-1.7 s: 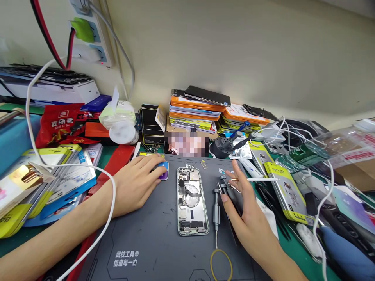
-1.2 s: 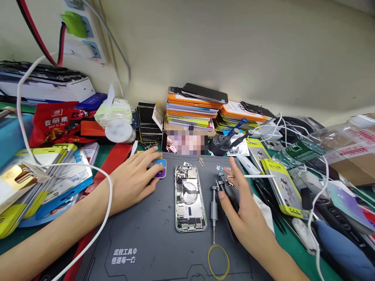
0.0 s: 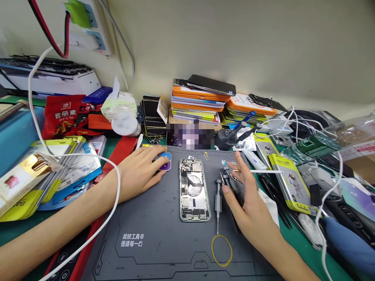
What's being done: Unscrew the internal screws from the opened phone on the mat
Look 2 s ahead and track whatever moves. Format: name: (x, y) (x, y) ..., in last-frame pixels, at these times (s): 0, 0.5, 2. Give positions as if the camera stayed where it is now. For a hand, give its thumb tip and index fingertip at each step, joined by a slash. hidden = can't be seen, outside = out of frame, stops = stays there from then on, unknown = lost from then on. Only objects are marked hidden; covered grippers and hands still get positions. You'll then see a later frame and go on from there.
slim white cigarette: (261, 172) (263, 171) (275, 172)
left hand: (163, 168)/(167, 161) (164, 168)/(167, 162) (165, 181)/(154, 186)
right hand: (226, 183)/(238, 154) (226, 184)/(238, 155) (242, 186)/(249, 157)

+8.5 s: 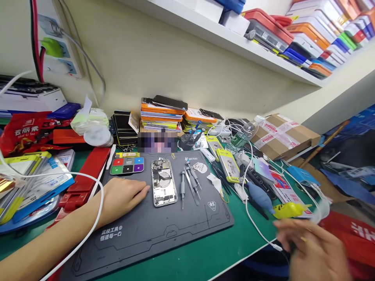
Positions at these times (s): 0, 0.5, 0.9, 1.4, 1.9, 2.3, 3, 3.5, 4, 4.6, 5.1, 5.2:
slim white cigarette: hidden (208, 139) (201, 149) (196, 153) (197, 154) (211, 149) (226, 148) (223, 149) (215, 149) stops

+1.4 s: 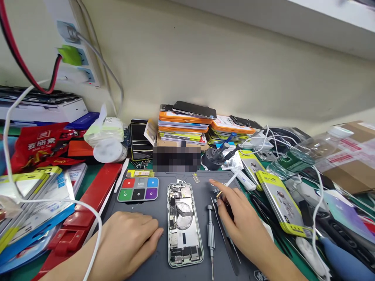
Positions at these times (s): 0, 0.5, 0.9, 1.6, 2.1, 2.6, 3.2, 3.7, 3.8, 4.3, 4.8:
slim white cigarette: (229, 182) (231, 183) (259, 182) (294, 188) (289, 190) (269, 186) (265, 185) (272, 187) (267, 186) (262, 184) (280, 192)
right hand: (221, 199)/(211, 183) (220, 200)/(213, 185) (229, 196)/(233, 176) (238, 195)/(249, 182) (235, 197)/(244, 185) (234, 198)/(239, 181) (229, 199)/(234, 179) (229, 198)/(238, 178) (229, 198)/(237, 179) (229, 197)/(235, 174) (230, 198)/(243, 182)

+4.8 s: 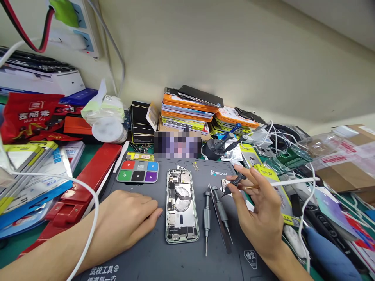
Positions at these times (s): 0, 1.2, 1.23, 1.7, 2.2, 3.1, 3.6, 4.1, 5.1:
slim white cigarette: (285, 183) (273, 176) (272, 176) (278, 174) (246, 172) (241, 173) stops
right hand: (230, 187)/(250, 170) (230, 187)/(239, 167) (230, 187)/(240, 167) (234, 185)/(246, 162) (222, 187)/(222, 163) (222, 189)/(218, 166) stops

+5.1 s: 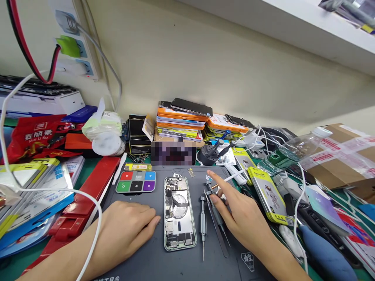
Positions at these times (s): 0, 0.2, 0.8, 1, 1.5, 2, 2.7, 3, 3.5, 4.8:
slim white cigarette: (231, 177) (231, 178) (232, 177) (231, 178) (228, 178) (225, 180) (227, 180) (227, 180) (228, 180) (226, 184)
right hand: (214, 194)/(210, 172) (214, 194)/(210, 171) (214, 194)/(210, 171) (214, 193)/(210, 171) (212, 194)/(208, 171) (211, 196)/(207, 173) (210, 198)/(207, 173) (210, 197)/(207, 173) (212, 196)/(209, 171) (209, 201)/(205, 174)

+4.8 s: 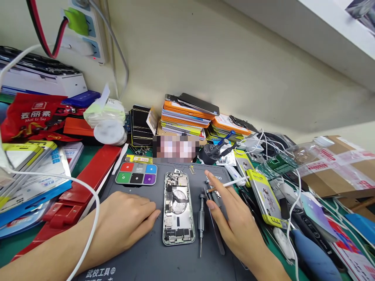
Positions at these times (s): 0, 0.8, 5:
slim white cigarette: (230, 183) (237, 183) hidden
left hand: (156, 210)/(144, 225) (155, 208)/(143, 224) (160, 207)/(148, 205)
right hand: (211, 199)/(208, 173) (221, 201)/(213, 176) unknown

